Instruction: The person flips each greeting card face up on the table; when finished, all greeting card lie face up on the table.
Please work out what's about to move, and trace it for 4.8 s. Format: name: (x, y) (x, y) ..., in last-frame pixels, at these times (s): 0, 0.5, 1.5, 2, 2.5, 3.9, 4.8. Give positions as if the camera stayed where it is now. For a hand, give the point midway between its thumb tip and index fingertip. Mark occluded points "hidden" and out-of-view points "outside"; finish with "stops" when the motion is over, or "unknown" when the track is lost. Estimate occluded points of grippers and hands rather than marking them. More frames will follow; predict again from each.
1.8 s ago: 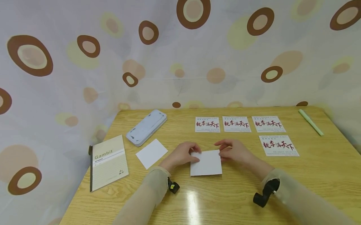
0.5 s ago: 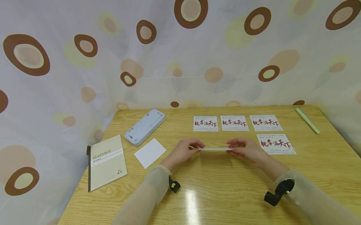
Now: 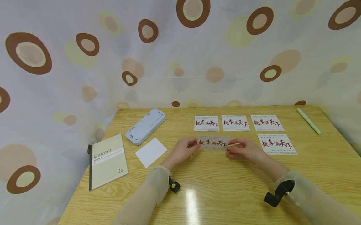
white greeting card with red calligraphy: (214, 142) (214, 142) (223, 145) (227, 146) (233, 145) (242, 142) (240, 141)
left hand: (205, 143) (204, 140) (212, 141) (215, 142) (220, 141) (229, 139) (228, 138)
right hand: (231, 145) (231, 143) (240, 141) (243, 140) (247, 139) (256, 137) (256, 138)

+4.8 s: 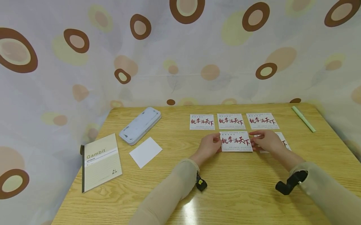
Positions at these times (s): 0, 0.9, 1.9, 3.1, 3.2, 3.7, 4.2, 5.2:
left hand: (224, 136) (225, 137) (221, 137) (188, 135) (185, 136) (166, 140) (156, 144) (149, 151)
right hand: (252, 136) (251, 137) (246, 134) (214, 131) (210, 132) (199, 135) (186, 140) (167, 145)

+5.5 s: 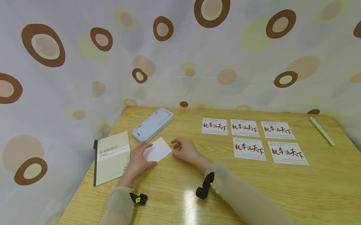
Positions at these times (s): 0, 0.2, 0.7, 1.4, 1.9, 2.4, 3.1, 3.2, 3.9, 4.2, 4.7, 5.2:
white greeting card with red calligraphy: (157, 151) (158, 150) (159, 151) (163, 153) (165, 152) (166, 152) (171, 149) (172, 148) (175, 145) (177, 146) (182, 145) (187, 142)
left hand: (159, 152) (160, 153) (159, 153) (160, 153) (161, 153) (161, 153) (162, 147) (163, 147) (164, 140) (165, 140) (167, 140) (172, 139)
right hand: (177, 147) (176, 148) (175, 149) (175, 150) (175, 151) (176, 148) (181, 144) (182, 144) (186, 138) (188, 137) (191, 136) (197, 136)

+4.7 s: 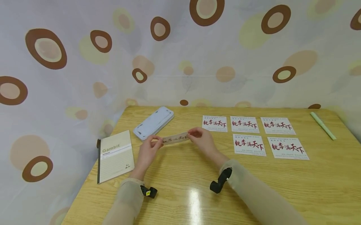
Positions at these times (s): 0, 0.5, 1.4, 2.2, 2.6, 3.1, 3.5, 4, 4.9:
white greeting card with red calligraphy: (175, 139) (181, 137) (192, 138) (207, 139) (209, 140) (212, 141) (215, 141) stops
left hand: (167, 138) (172, 137) (183, 137) (197, 137) (200, 138) (203, 139) stops
right hand: (191, 134) (197, 134) (208, 134) (223, 134) (225, 135) (228, 136) stops

